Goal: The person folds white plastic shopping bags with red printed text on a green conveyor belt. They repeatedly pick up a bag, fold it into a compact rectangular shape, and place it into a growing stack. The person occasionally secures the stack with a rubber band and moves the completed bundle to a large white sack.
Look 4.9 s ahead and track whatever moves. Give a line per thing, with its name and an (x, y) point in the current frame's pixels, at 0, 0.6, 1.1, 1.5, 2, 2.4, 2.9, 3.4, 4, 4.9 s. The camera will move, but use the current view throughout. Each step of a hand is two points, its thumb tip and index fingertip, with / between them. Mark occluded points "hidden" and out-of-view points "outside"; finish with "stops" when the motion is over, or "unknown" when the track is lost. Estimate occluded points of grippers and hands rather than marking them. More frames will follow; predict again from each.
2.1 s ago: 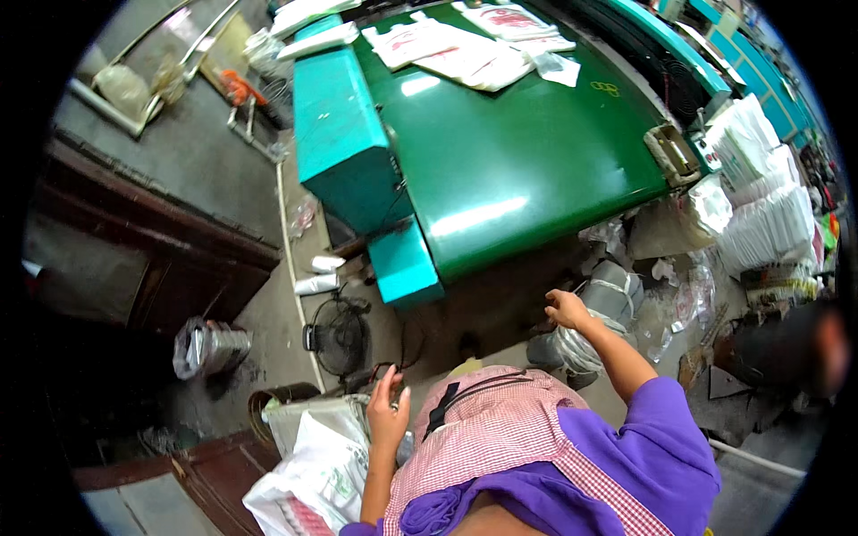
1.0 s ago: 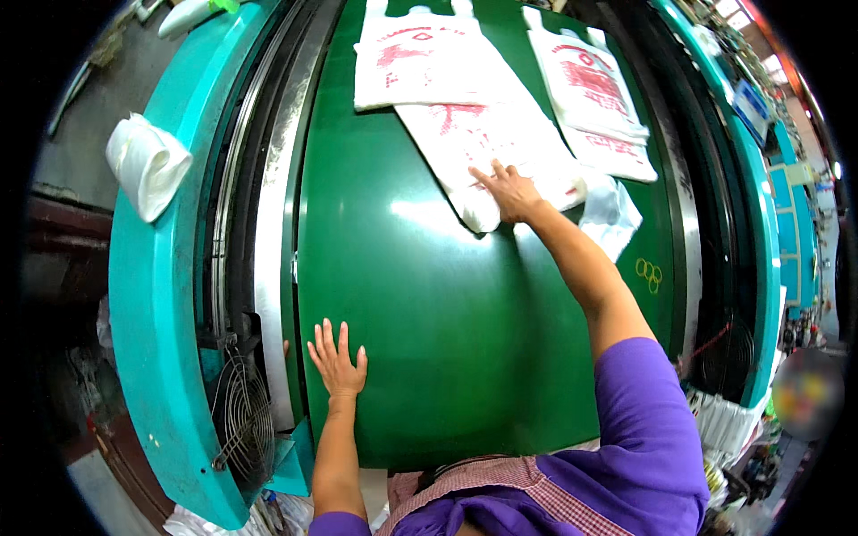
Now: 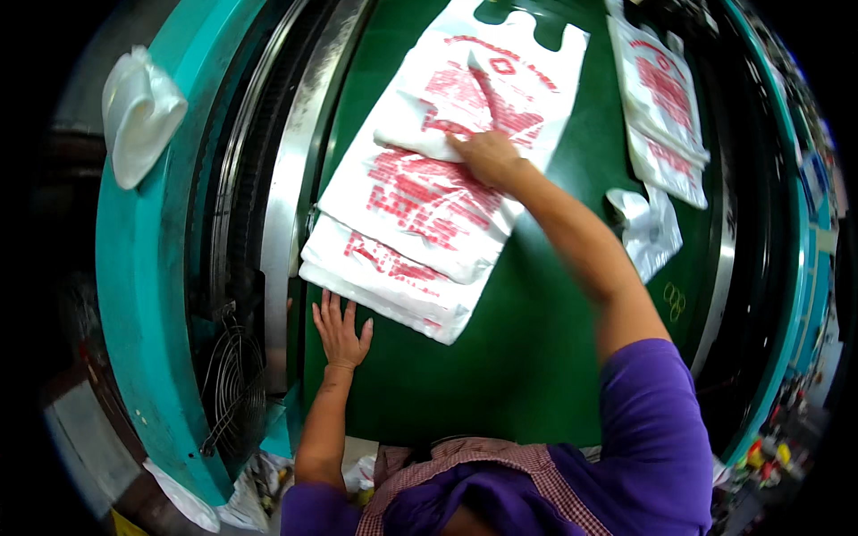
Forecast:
white red-printed plastic bag stack: (489, 91) (478, 330) (526, 277) (536, 264) (536, 264) (536, 264) (536, 264) (536, 264) (548, 269) (536, 407)
white red-printed plastic bag stack: (416, 208) (369, 358) (518, 181) (524, 193) stops
white red-printed plastic bag stack: (391, 271) (318, 364) (527, 156) (535, 95) stops
white red-printed plastic bag stack: (375, 306) (298, 378) hidden hidden hidden hidden hidden hidden hidden hidden
translucent plastic offcuts: (646, 230) (646, 230) (646, 230) (637, 239) (612, 297) (646, 436) (677, 435) hidden hidden hidden
left hand: (369, 322)/(349, 298) (323, 396)/(324, 371) (489, 119)/(476, 82) (459, 256)/(456, 225) (434, 228)/(436, 203) (410, 312)/(409, 291) (469, 334)/(482, 320) (457, 335)/(460, 319) (484, 310)/(492, 303) (473, 438)/(491, 426)
right hand: (467, 154)/(458, 140) (418, 391)/(413, 362) (516, 197)/(520, 186) (628, 240)/(655, 223) (593, 270)/(596, 261) (656, 418)/(665, 419) (667, 437)/(672, 440) (594, 380)/(599, 377) (609, 388)/(610, 387) (579, 436)/(587, 424)

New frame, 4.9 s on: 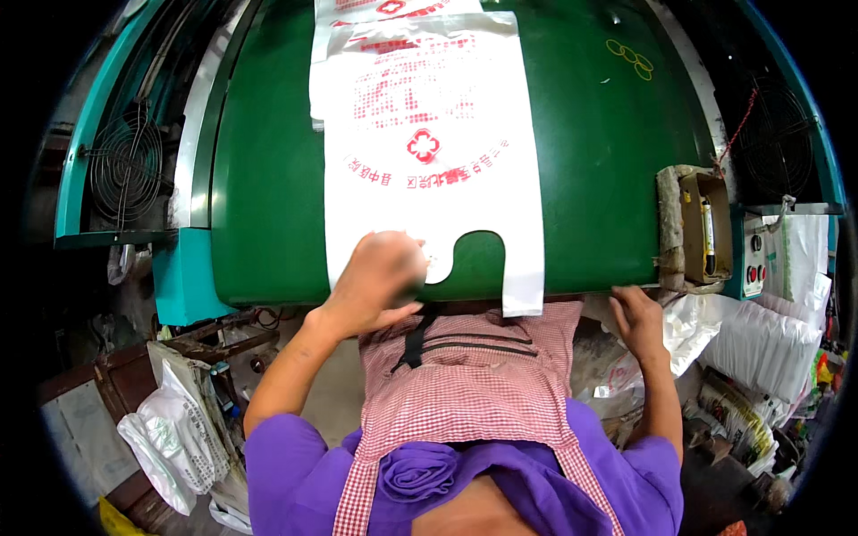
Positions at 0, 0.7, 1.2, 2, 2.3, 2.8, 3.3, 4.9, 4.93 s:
white red-printed plastic bag stack: (429, 147) (426, 145) (430, 135) (437, 136) (426, 212) (446, 201) (448, 218) (237, 150) (238, 155)
white red-printed plastic bag stack: (382, 13) (382, 13) (382, 13) (382, 13) (382, 13) (382, 13) (382, 13) (407, 13) (405, 18)
left hand: (410, 304)/(422, 266) (423, 185)/(424, 173) (422, 231)/(443, 210) (400, 201)/(418, 184) (392, 263)/(406, 243) (424, 240)/(432, 227) (439, 233)/(441, 182) (262, 182)/(254, 158) (274, 183)/(267, 157)
right hand: (610, 314)/(615, 287) (532, 236)/(520, 225) (472, 164)/(478, 128) (540, 182)/(506, 175) (513, 246)/(479, 229) (514, 247)/(514, 208) (528, 121)/(531, 105) (423, 70)/(422, 65) (426, 81)/(424, 75)

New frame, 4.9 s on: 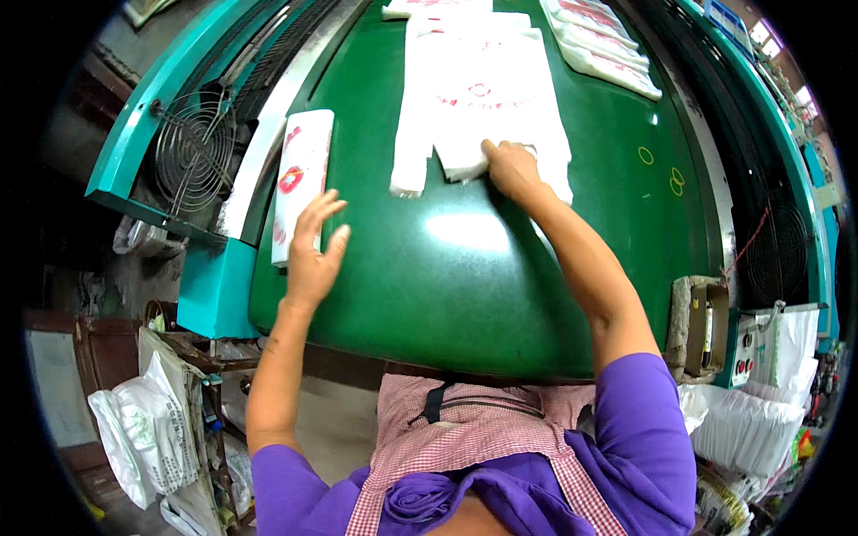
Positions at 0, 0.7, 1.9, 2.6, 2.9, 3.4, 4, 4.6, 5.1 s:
white red-printed plastic bag stack: (483, 96) (491, 218) (486, 232) (484, 221) (493, 246) (474, 274) (487, 295) (502, 310) (507, 290)
white plastic handle cutout: (476, 158) (709, 423) hidden hidden hidden hidden hidden hidden hidden
yellow rubber band: (645, 155) (645, 155) (645, 155) (645, 155) (645, 155) (645, 155) (645, 155) (609, 157) (595, 305)
left hand: (346, 229)/(345, 202) (427, 320)/(454, 303) (444, 338)/(475, 318) (455, 290)/(471, 267) (435, 306)/(455, 294) (449, 284)/(468, 274) (439, 264)/(433, 248) (480, 322)/(476, 294) (480, 299)/(488, 263)
right hand: (494, 165)/(492, 159) (695, 433)/(700, 425) (482, 312)/(489, 298) (491, 333)/(498, 282) (572, 288)/(546, 274) (554, 303)/(522, 298) (533, 285)/(540, 275) (604, 161)/(603, 160) (630, 262)/(626, 206)

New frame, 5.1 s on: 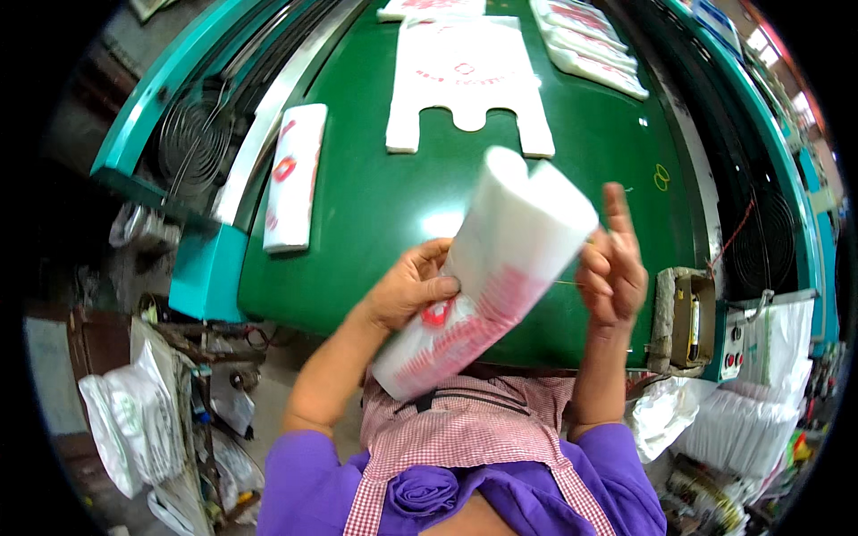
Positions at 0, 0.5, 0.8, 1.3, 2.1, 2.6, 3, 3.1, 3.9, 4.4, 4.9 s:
white red-printed plastic bag stack: (295, 177) (295, 177) (273, 162) (270, 141) stops
white red-printed plastic bag stack: (485, 275) (384, 195) (299, 167) (300, 150) stops
white red-printed plastic bag stack: (464, 78) (464, 78) (464, 78) (469, 90) (462, 204) (449, 236) (452, 220) (450, 213) (454, 289) (450, 264) (457, 293)
yellow rubber band: (566, 283) (374, 189) hidden hidden hidden hidden hidden hidden hidden hidden hidden
left hand: (458, 282)/(468, 249) (328, 217)/(314, 182) (278, 191)/(268, 167) (308, 199)/(307, 179) (371, 291)/(384, 280) (428, 279)/(437, 258) (427, 287)/(441, 279) (428, 261)/(436, 252) (403, 329)/(419, 318) (437, 271)/(449, 263) (411, 286)/(408, 265)
right hand: (605, 245)/(600, 192) (381, 217)/(399, 165) (304, 195)/(310, 157) (484, 138)/(483, 135) (540, 347)/(531, 303) (454, 286)/(465, 269) (485, 261)/(483, 228) (483, 265)/(483, 226) (527, 283)/(517, 259) (540, 297)/(511, 286) (509, 300)/(518, 288)

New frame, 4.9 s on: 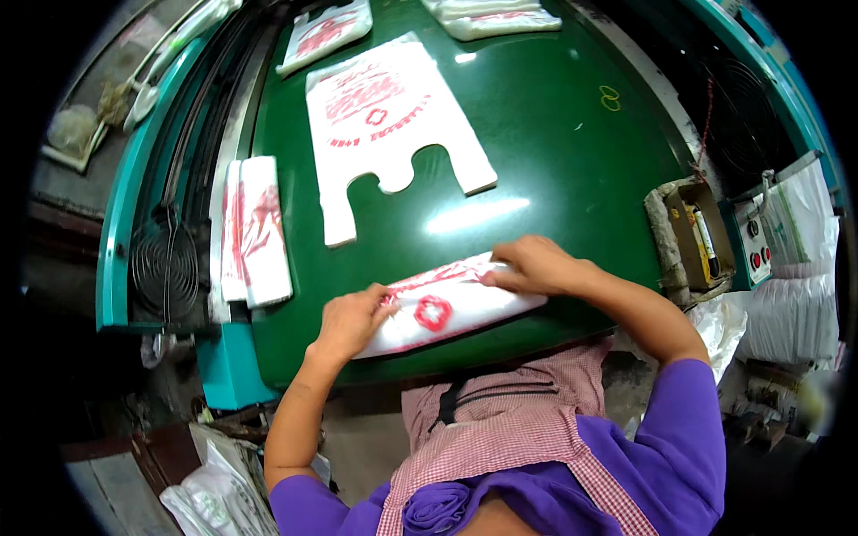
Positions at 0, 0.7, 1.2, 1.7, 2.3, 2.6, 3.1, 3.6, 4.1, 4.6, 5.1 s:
white red-printed plastic bag stack: (442, 306) (464, 290) (449, 320) (326, 273) (262, 227) (283, 231) stops
white red-printed plastic bag stack: (382, 121) (382, 121) (382, 121) (382, 121) (401, 159) (419, 245) (425, 250) (428, 231) (420, 234) (432, 280) (438, 269)
yellow rubber band: (610, 103) (570, 134) (484, 179) (354, 260) hidden hidden hidden hidden hidden hidden hidden
left hand: (397, 316)/(389, 298) (442, 323)/(435, 301) (448, 327)/(458, 275) (339, 264)/(328, 243) (320, 269)/(311, 249) (400, 400)/(400, 359) (391, 323)/(388, 313) (431, 353)/(450, 331) (414, 304)/(418, 274) (399, 338)/(418, 322) (407, 293)/(427, 273)
right hand: (492, 294)/(500, 277) (551, 153)/(554, 155) (561, 221)/(550, 235) (374, 281)/(370, 242) (427, 220)/(435, 209) (515, 344)/(486, 299) (544, 319)/(524, 310) (454, 295)/(450, 270) (455, 301)/(451, 254) (511, 245)/(487, 221) (518, 277)/(485, 278)

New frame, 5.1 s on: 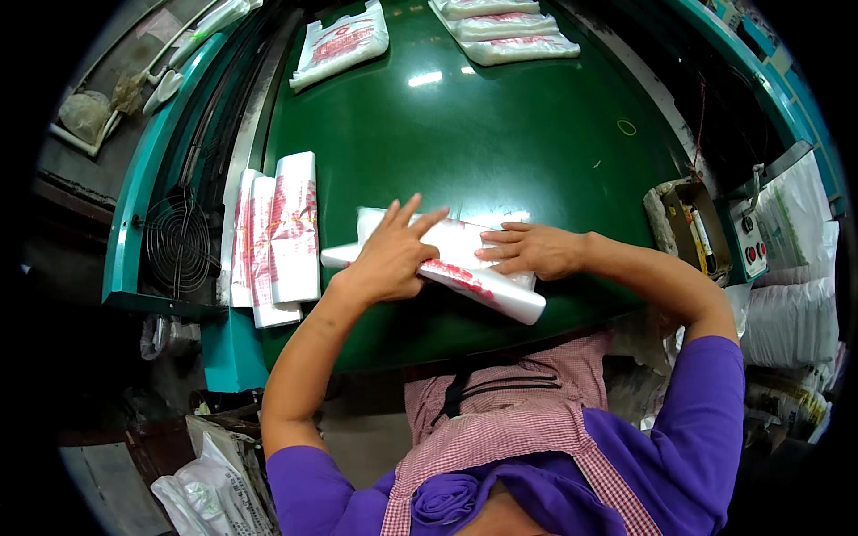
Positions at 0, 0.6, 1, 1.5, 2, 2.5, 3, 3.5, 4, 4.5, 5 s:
white red-printed plastic bag stack: (442, 261) (454, 280) (462, 320) (430, 253) (378, 272) (305, 222) (305, 190) stops
pile of white red-printed bags: (503, 29) (503, 29) (503, 29) (503, 29) (503, 29) (503, 29) (494, 25) (505, 41) (486, 192) (466, 227) (472, 138)
yellow rubber band: (626, 127) (626, 127) (612, 137) (497, 222) (379, 278) (334, 221) (302, 178) stops
left hand: (412, 281)/(432, 263) (400, 277)/(393, 258) (447, 329)/(443, 300) (391, 260)/(410, 237) (357, 268)/(348, 258) (274, 281)/(254, 297) (311, 257)/(300, 235) (307, 256)/(296, 231) (435, 310)/(434, 286) (370, 279)/(365, 260) (399, 94)/(387, 69)
right hand: (520, 270)/(488, 270) (485, 252)/(490, 241) (606, 140)/(613, 141) (472, 219)/(461, 202) (442, 290)/(424, 243) (301, 263)/(299, 218) (490, 78)/(500, 47) (511, 82)/(502, 66) (469, 216)/(472, 190) (496, 240)/(490, 231) (415, 90)/(421, 81)

